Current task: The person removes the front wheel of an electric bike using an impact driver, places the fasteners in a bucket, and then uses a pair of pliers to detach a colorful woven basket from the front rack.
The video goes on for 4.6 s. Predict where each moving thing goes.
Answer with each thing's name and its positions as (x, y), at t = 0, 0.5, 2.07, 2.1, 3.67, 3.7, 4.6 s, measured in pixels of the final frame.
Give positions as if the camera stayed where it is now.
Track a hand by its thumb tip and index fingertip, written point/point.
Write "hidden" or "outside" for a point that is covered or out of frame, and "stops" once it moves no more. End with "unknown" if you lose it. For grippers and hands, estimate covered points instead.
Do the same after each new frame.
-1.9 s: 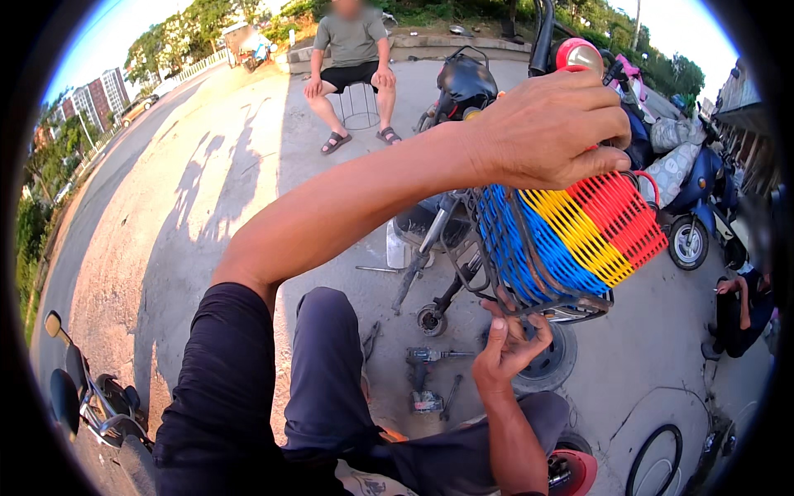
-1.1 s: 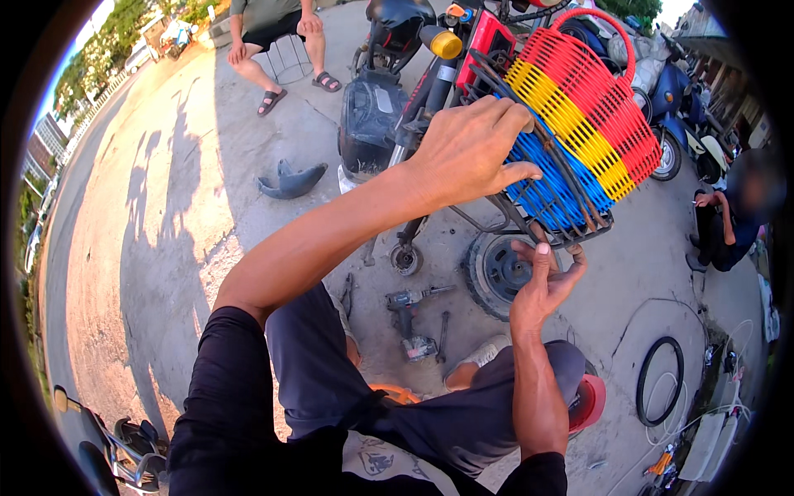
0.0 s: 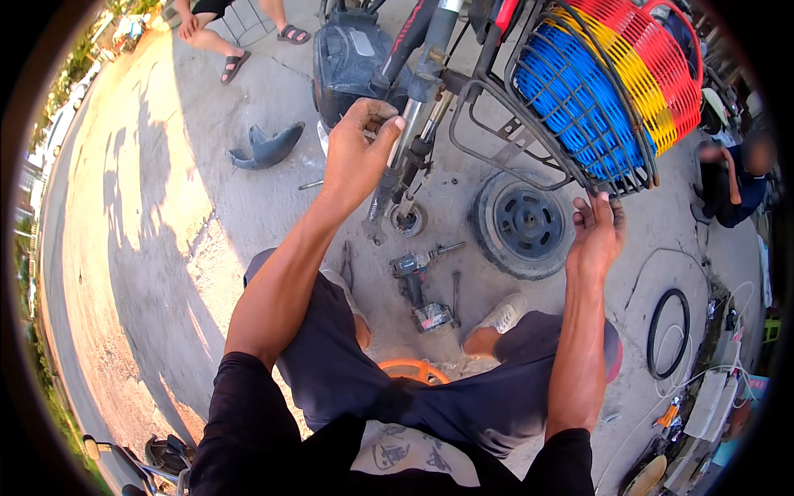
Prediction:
red, yellow and blue woven basket: (608, 89) (595, 80) (616, 94) (620, 97) (629, 86) (630, 84) (635, 94)
black wire bike rack with steering fork: (564, 134) (553, 123) (565, 141) (565, 144) (576, 154) (579, 151) (585, 142)
left hand: (405, 122)/(395, 116) (391, 135)/(385, 131) (422, 140)/(415, 129) (430, 138)/(423, 123) (585, 87)/(572, 102) (586, 82)/(574, 95) (554, 68)/(551, 90)
right hand: (605, 194)/(607, 196) (594, 187)/(596, 189) (571, 210)/(598, 206) (566, 214)/(598, 208) (538, 238)/(591, 213) (538, 241)/(593, 215) (530, 248)/(587, 217)

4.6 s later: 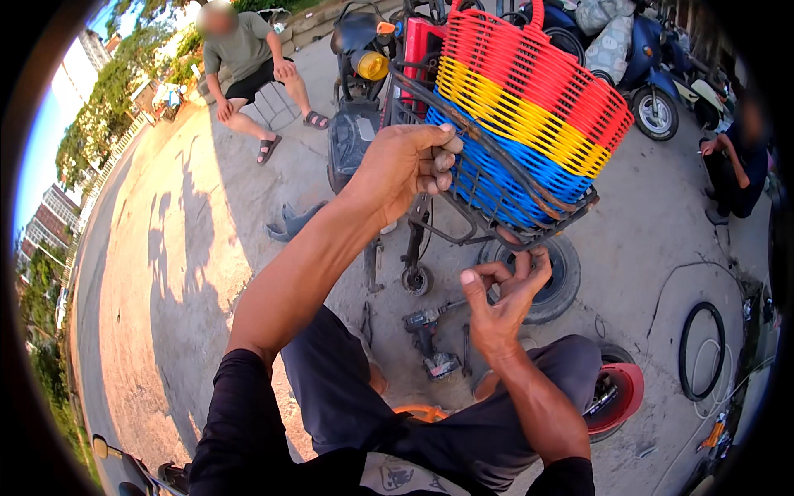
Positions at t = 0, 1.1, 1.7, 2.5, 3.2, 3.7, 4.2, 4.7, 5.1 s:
left hand: (449, 127)/(454, 145) (456, 146)/(447, 123) (447, 173)/(440, 178) (435, 159)/(435, 149) (458, 135)/(449, 127) (453, 144)/(448, 135) (428, 133)/(429, 127) (438, 155)/(441, 143) (438, 133)/(438, 150)

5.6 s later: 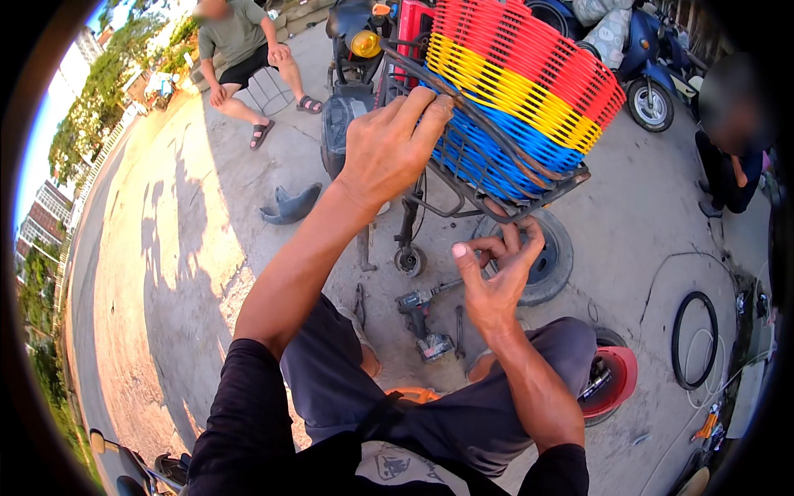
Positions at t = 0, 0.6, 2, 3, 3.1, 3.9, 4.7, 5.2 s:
red, yellow and blue woven basket: (515, 95) (515, 95) (527, 99) (530, 100) (530, 100) (527, 99) (525, 96) (532, 103)
metal pliers: (360, 303) (360, 303) (360, 303) (426, 316) (435, 288) (528, 174) (523, 146) (524, 148)
black wire bike rack with steering fork: (484, 151) (484, 151) (507, 139) (509, 135) (509, 135) (509, 138) (507, 137) (512, 143)
left hand: (440, 121)/(443, 105) (434, 102)/(447, 116) (363, 327)/(350, 316) (421, 335)/(419, 318) (433, 314)/(432, 304) (473, 201)/(472, 182) (426, 179)/(425, 161) (403, 152)/(404, 119)
right hand: (461, 246)/(518, 214) (455, 254)/(515, 217) (543, 197)/(559, 202) (476, 272)/(494, 255) (460, 284)/(482, 263) (540, 205)/(514, 199) (542, 188)/(515, 183) (533, 191)/(504, 184)

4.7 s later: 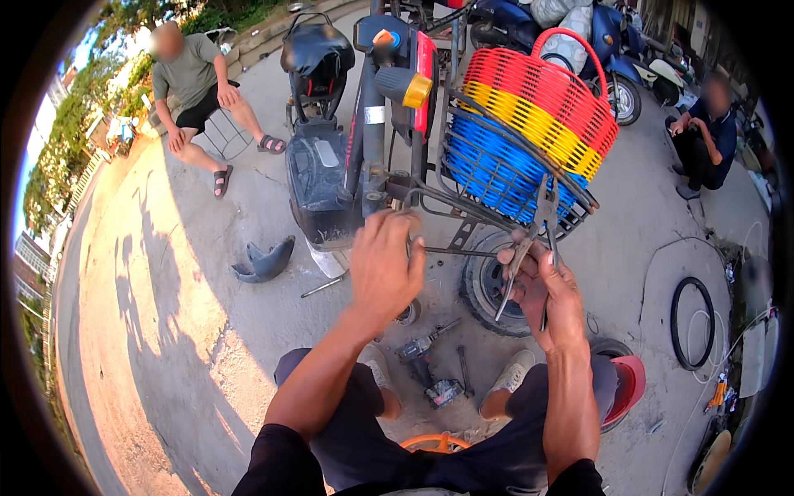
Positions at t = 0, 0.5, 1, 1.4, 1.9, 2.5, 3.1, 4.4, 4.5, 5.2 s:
red, yellow and blue woven basket: (524, 136) (524, 138) (524, 135) (525, 135) (525, 135) (525, 135) (528, 140) (259, 163) (249, 164) (236, 172)
metal pliers: (543, 221) (536, 225) (527, 220) (534, 220) (576, 211) (701, 174) (605, 216) (464, 301) (450, 272) (427, 228)
black wire bike rack with steering fork: (505, 186) (505, 185) (504, 179) (507, 184) (507, 184) (507, 184) (511, 190) (285, 261) (279, 261) (272, 270)
left hand: (418, 245)/(415, 225) (385, 211)/(381, 171) (396, 222)/(401, 189) (415, 238)/(413, 199) (446, 235)/(423, 183) (440, 235)/(424, 182) (453, 276)/(454, 229) (124, 214)/(151, 216) (121, 222)/(149, 212) (113, 243)/(136, 202)
right hand: (553, 249)/(518, 238) (545, 255)/(506, 242) (538, 249)/(495, 234) (532, 245)/(506, 223) (579, 253)/(580, 254) (680, 201)/(678, 195) (595, 208)/(587, 205) (480, 329)/(455, 336) (471, 308)/(442, 313) (469, 253)/(425, 273)

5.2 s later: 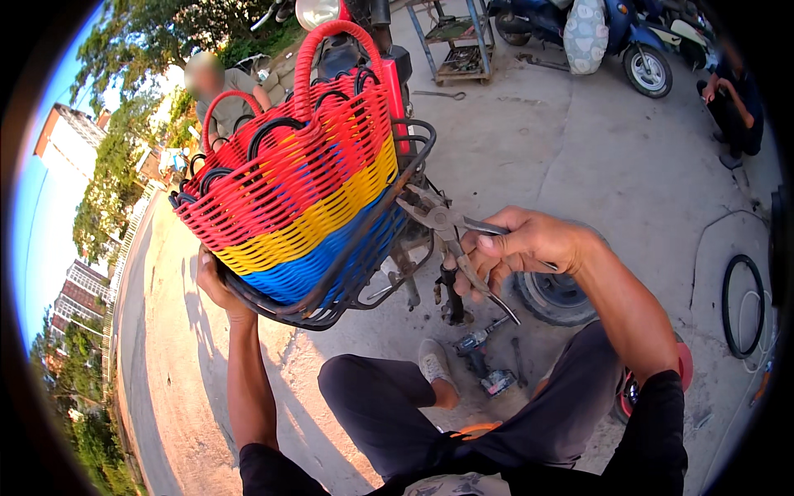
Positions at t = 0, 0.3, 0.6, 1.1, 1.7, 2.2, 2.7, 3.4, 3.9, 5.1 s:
metal pliers: (447, 226) (441, 222) (446, 219) (447, 232) (485, 180) (476, 203) (474, 204) (470, 203) (422, 252) (441, 233)
left hand: (200, 257)/(216, 225) (198, 260)/(218, 234) (202, 261)/(220, 230) (208, 256)/(234, 252) (212, 252)/(235, 257) (213, 251)/(235, 258) (220, 247)/(239, 255) (224, 245)/(242, 251) (223, 246)/(242, 256) (222, 244)/(240, 243)
right hand: (481, 243)/(454, 263) (475, 240)/(449, 270) (472, 248)/(467, 245) (466, 264)/(466, 275) (520, 174)/(514, 157) (510, 219)/(512, 182) (517, 236)/(511, 192) (501, 228)/(510, 218) (442, 263)/(430, 306) (446, 256)/(450, 270)

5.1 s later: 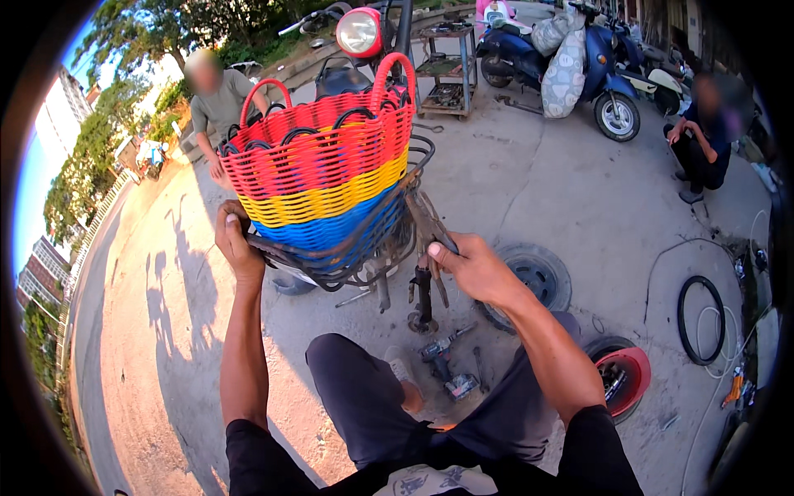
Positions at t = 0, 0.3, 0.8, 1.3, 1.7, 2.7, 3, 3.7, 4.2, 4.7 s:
red, yellow and blue woven basket: (323, 180) (323, 180) (313, 163) (316, 168) (313, 112) (306, 328) (273, 238) (308, 245) (314, 235) (314, 235)
metal pliers: (428, 227) (428, 218) (425, 169) (426, 179) (451, 123) (573, 214) (600, 216) (625, 220) (600, 212) (598, 233)
black wire bike rack with steering fork: (340, 239) (340, 239) (331, 243) (335, 246) (347, 234) (425, 209) (460, 221) (486, 220) (460, 212) (445, 225)
left hand: (231, 214)/(245, 218) (228, 215)/(243, 219) (228, 219)/(243, 217) (247, 179)/(230, 133) (182, 101)/(153, 71) (294, 301)/(280, 297) (291, 240)/(282, 238) (335, 273)/(328, 267) (366, 260)/(360, 235) (440, 284)/(434, 266)
right hand: (432, 245)/(432, 260) (425, 239)/(432, 256) (417, 189)/(420, 206) (410, 202)/(431, 191) (431, 163)/(452, 125) (550, 220)/(543, 212) (580, 220)/(573, 212) (606, 220)/(598, 224) (571, 215)/(565, 211) (583, 229)/(570, 217)

